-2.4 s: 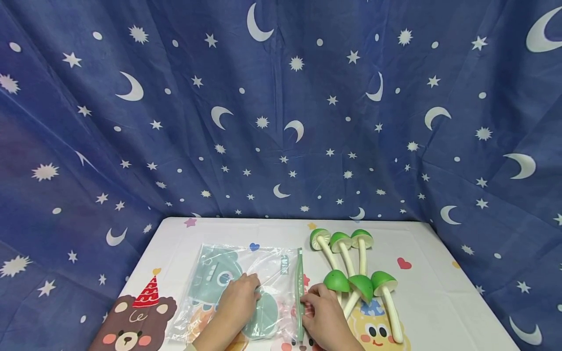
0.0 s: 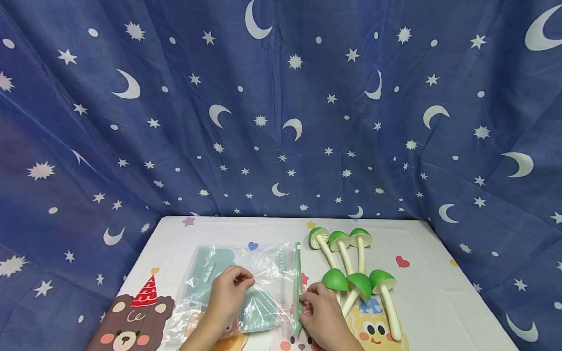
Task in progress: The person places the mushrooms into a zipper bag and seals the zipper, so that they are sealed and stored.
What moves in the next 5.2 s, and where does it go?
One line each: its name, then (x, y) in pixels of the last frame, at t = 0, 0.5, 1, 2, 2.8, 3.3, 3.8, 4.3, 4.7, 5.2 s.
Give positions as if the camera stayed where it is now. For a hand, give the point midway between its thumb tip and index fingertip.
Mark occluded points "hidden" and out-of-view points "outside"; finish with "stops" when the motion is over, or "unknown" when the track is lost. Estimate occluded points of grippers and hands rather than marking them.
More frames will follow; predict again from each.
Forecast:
left hand: (253, 279) (254, 278) (259, 273) (283, 283) (279, 286) (279, 290) (295, 288) (288, 290) (289, 287) (284, 288)

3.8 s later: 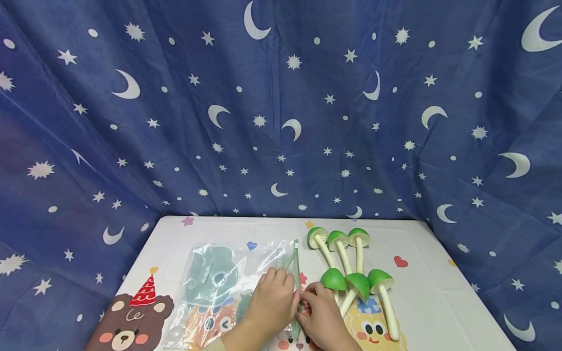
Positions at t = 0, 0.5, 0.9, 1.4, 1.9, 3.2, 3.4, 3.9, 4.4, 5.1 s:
left hand: (293, 288) (286, 289) (287, 287) (283, 288) (286, 285) (282, 279) (281, 279) (282, 286) (287, 283) (285, 292)

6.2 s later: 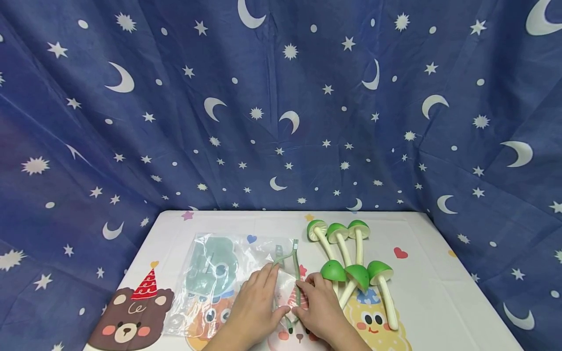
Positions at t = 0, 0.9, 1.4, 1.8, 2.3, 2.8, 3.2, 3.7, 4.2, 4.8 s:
right hand: (294, 296) (294, 296) (294, 295) (294, 296) (292, 296) (293, 290) (297, 286) (303, 279) (315, 268) (330, 259)

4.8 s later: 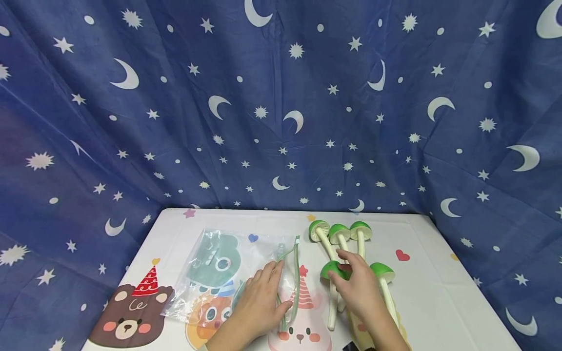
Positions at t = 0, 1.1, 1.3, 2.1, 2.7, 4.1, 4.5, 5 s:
green-capped toy mushroom: (333, 287) (333, 286) (334, 286) (331, 286) (330, 287) (311, 285) (305, 284) (300, 281)
right hand: (332, 260) (334, 261) (334, 262) (329, 268) (327, 267) (311, 266) (304, 265) (299, 263)

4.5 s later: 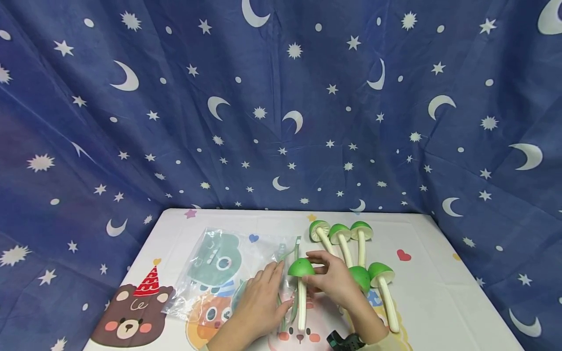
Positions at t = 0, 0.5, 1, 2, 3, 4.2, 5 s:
green-capped toy mushroom: (302, 285) (297, 282) (296, 278) (292, 273) (290, 273) (287, 270) (280, 266)
right hand: (303, 265) (299, 263) (298, 259) (295, 259) (293, 263) stops

